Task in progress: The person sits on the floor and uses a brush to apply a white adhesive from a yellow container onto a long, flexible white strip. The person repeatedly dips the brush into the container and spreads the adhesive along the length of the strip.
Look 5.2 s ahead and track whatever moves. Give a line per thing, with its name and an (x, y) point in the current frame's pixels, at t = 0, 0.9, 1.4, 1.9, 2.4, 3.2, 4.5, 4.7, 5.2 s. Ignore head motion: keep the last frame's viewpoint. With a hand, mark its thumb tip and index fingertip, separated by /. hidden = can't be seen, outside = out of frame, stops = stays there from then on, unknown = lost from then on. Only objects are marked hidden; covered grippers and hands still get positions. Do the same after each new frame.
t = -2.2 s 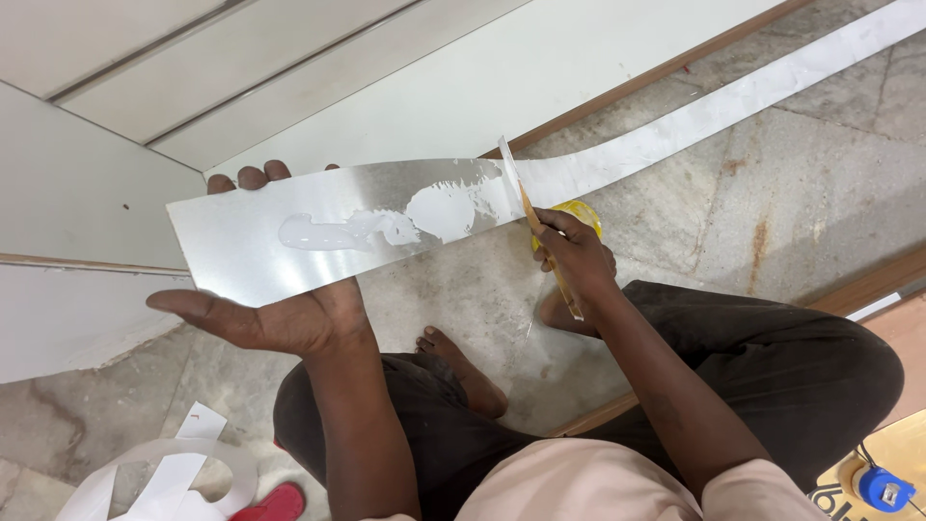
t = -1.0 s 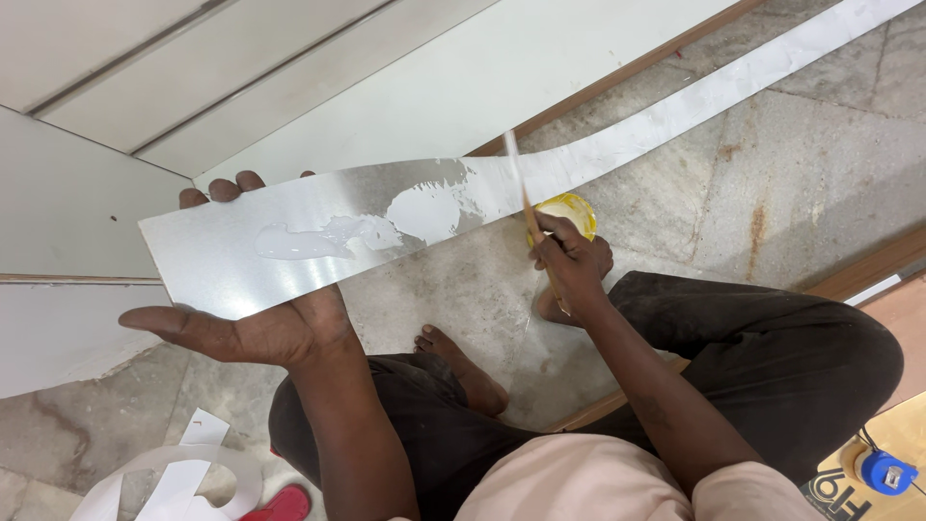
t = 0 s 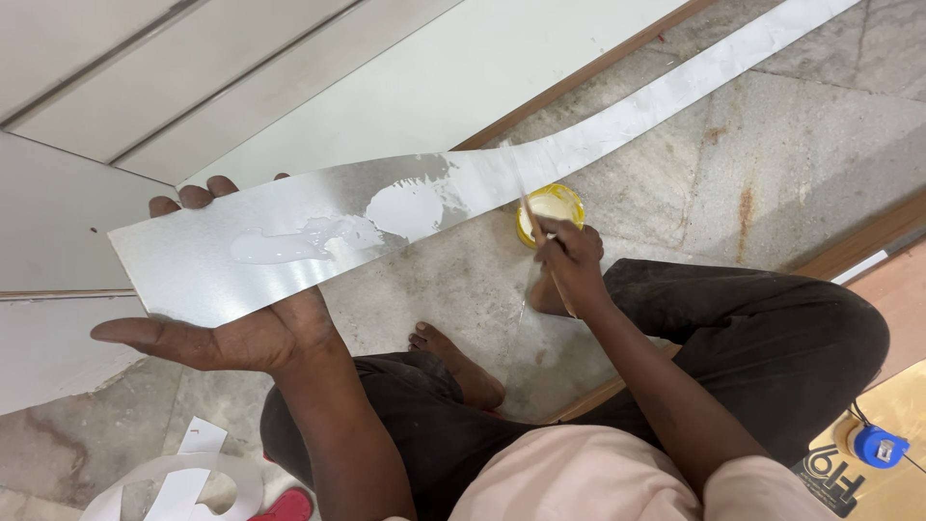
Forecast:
long white laminate strip: (501, 171) (508, 167) (493, 174) (485, 159) (503, 175) (510, 179) (506, 185) (507, 184) (494, 194)
thin flat glue spreader stick: (537, 232) (512, 248) (611, 219) (591, 214) (594, 261) (610, 243) (606, 241) (606, 242) (566, 195)
left hand: (109, 343)/(164, 238) (115, 343)/(158, 235) (93, 358)/(128, 248) (92, 355)/(127, 255) (101, 318)/(138, 223) (100, 315)/(128, 217) (95, 319)/(116, 226) (94, 319)/(121, 227) (116, 319)/(139, 219)
right hand: (539, 241)/(533, 223) (520, 266)/(511, 243) (601, 221)/(601, 223) (572, 215)/(571, 216) (601, 254)/(594, 260) (613, 248)/(616, 239) (605, 237)/(609, 242) (608, 240)/(609, 244) (576, 194)/(571, 201)

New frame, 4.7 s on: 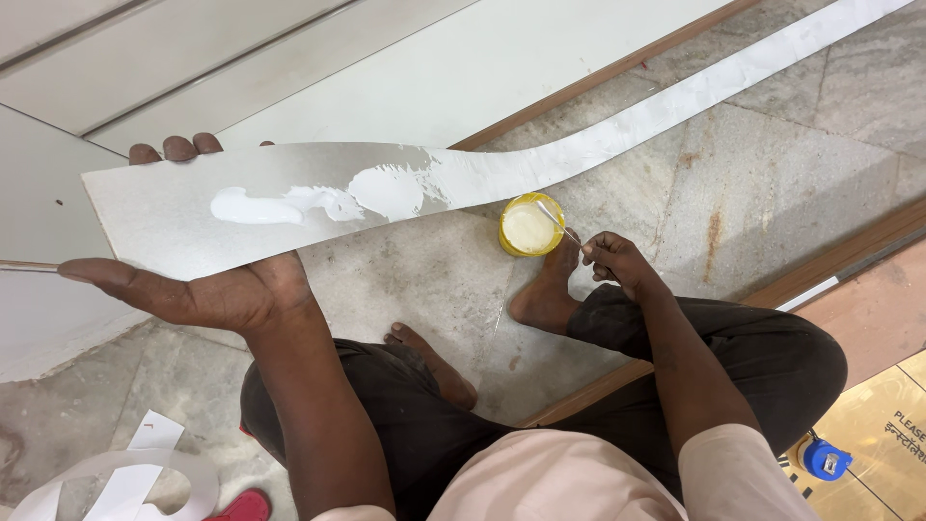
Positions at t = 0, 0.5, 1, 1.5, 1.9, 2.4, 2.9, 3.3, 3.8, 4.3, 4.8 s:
long white laminate strip: (498, 175) (485, 182) (454, 192) (456, 192) (474, 186) (489, 182) (486, 181) (467, 187) (487, 168) stops
thin flat glue spreader stick: (584, 249) (549, 197) (421, 235) (478, 226) (483, 252) (476, 257) (502, 221) (403, 252) (485, 223) (492, 228) (445, 212)
left hand: (78, 276)/(113, 188) (100, 278)/(132, 181) (99, 287)/(128, 186) (92, 285)/(133, 182) (101, 283)/(154, 185) (105, 284)/(143, 175) (110, 277)/(162, 178) (138, 271)/(198, 164) (105, 280)/(153, 174) (102, 286)/(167, 173) (111, 285)/(177, 175)
right hand: (586, 246)/(588, 251) (559, 196)/(554, 203) (422, 250)/(423, 233) (481, 239)/(485, 224) (482, 257)/(484, 245) (484, 247)/(478, 255) (510, 252)/(507, 229) (419, 276)/(410, 248) (490, 237)/(484, 213) (493, 239)/(488, 212) (448, 223)/(438, 196)

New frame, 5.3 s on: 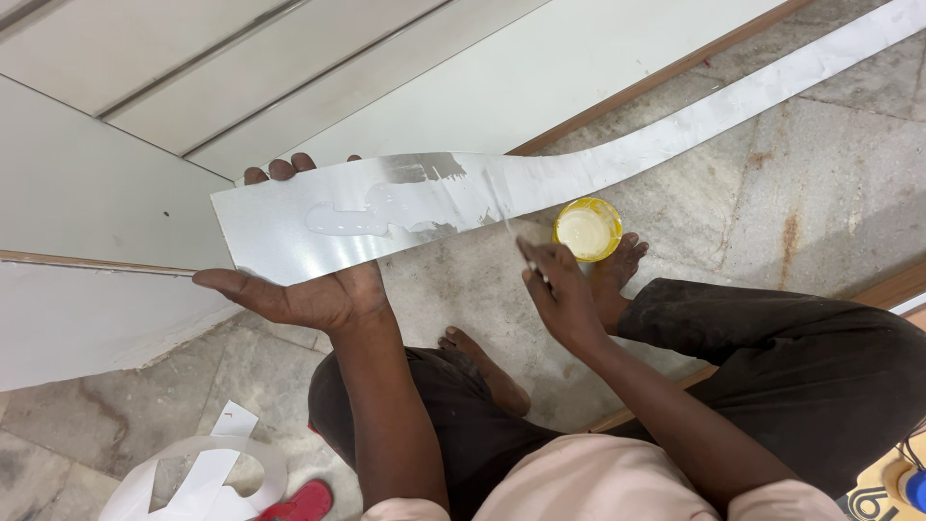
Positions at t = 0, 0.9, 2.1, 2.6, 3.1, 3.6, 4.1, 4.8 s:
long white laminate strip: (547, 179) (549, 187) (517, 201) (531, 190) (539, 190) (542, 186) (531, 192) (537, 197)
thin flat glue spreader stick: (527, 253) (496, 259) (472, 248) (500, 232) (507, 233) (474, 203) (500, 234) (521, 213)
left hand: (201, 285)/(250, 185) (209, 282)/(264, 181) (238, 288)/(267, 177) (232, 287)/(275, 174) stops
right hand: (526, 272)/(520, 237) (509, 288)/(497, 252) (484, 269)/(466, 237) (495, 250)/(490, 212) (506, 251)/(499, 215) (493, 229)/(477, 197) (499, 250)/(490, 216) (525, 230)/(517, 194)

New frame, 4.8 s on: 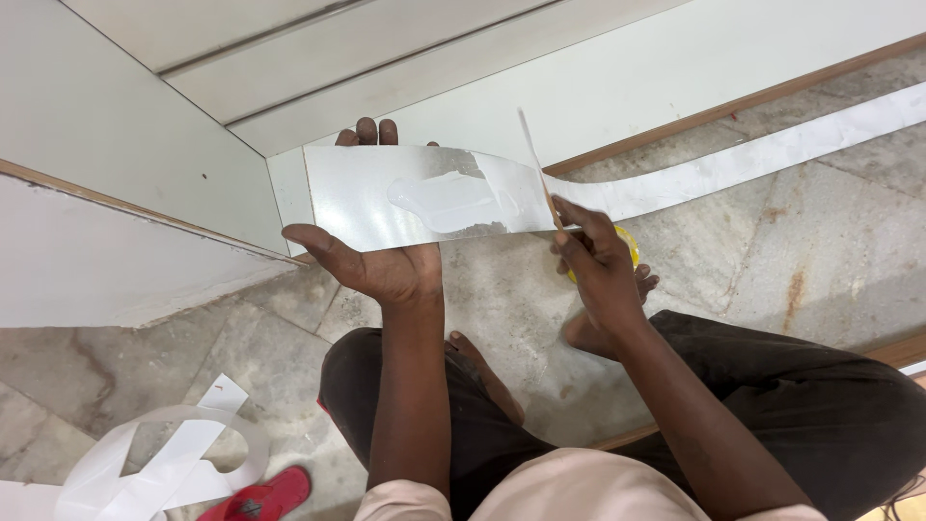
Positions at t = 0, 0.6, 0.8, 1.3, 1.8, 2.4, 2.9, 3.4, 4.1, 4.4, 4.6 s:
long white laminate strip: (587, 198) (584, 204) (585, 204) (581, 204) (574, 206) (576, 214) (571, 215) (584, 218) (575, 218) (583, 221) (598, 218)
thin flat glue spreader stick: (556, 219) (552, 238) (539, 247) (530, 252) (540, 254) (495, 236) (499, 235) (501, 224) (528, 245) (502, 221) (514, 191)
left hand: (292, 236)/(342, 139) (292, 237)/(336, 146) (289, 239)/(342, 144) (292, 237)/(343, 145) (296, 241)/(345, 144) (303, 249)/(343, 143) (301, 241)/(339, 141) (305, 240)/(342, 136) (303, 244)/(340, 137) stops
right hand: (557, 235)/(554, 200) (551, 258)/(547, 227) (542, 264)/(538, 231) (529, 271)/(527, 237) (538, 283)/(538, 243) (497, 259)/(490, 218) (506, 255)/(497, 217) (512, 259)/(496, 219) (534, 266)/(521, 228) (515, 242)/(497, 206) (527, 213)/(510, 179)

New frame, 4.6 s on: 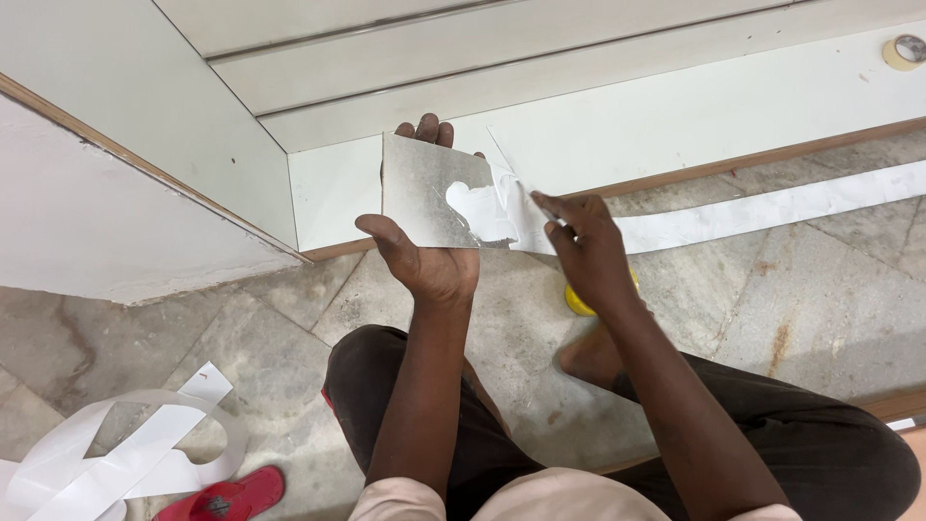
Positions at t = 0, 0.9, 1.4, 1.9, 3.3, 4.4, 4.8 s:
long white laminate strip: (628, 234) (629, 229) (609, 231) (614, 234) (631, 239) (648, 237) (666, 231)
thin flat glue spreader stick: (538, 205) (564, 220) (547, 267) (528, 268) (552, 322) (571, 337) (538, 320)
left hand: (361, 222)/(404, 132) (355, 227)/(397, 132) (350, 220)/(394, 128) (355, 224)/(397, 130) (400, 243)/(420, 130) (391, 235)/(412, 142) (380, 231)/(410, 141)
right hand: (548, 228)/(537, 194) (565, 234)/(561, 199) (543, 288)/(541, 255) (535, 296)/(530, 263) (548, 322)/(549, 288) (564, 351)/(565, 319) (547, 345)/(542, 311)

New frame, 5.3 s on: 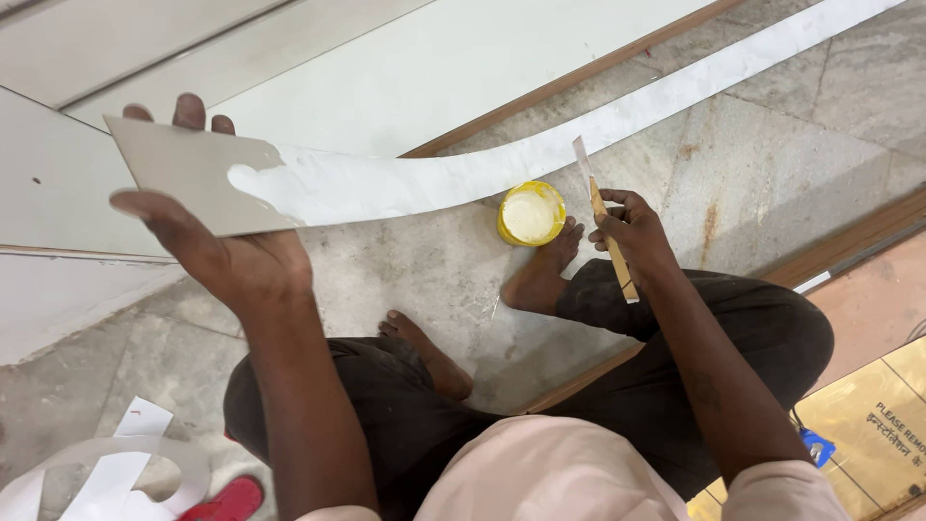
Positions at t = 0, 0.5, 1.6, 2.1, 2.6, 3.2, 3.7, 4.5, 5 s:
long white laminate strip: (524, 158) (520, 145) (519, 122) (526, 140) (539, 141) (544, 138) (542, 134) (489, 171) (499, 163)
thin flat glue spreader stick: (603, 220) (613, 203) (569, 199) (583, 229) (604, 205) (586, 216) (585, 219) (369, 200) (412, 217)
left hand: (126, 210)/(148, 128) (277, 127)/(188, 90) (293, 209)/(192, 123) (279, 200)/(184, 117) (287, 209)/(197, 126) (288, 214)/(201, 131) (287, 216)/(197, 127) (300, 235)/(209, 122) (292, 242)/(201, 125)
right hand: (597, 219)/(598, 197) (603, 200)/(595, 198) (565, 199)/(563, 193) (586, 235)/(585, 228) (605, 213)/(598, 211) (588, 220)/(583, 214) (586, 210)/(576, 223) (388, 222)/(344, 192) (441, 224)/(390, 215)

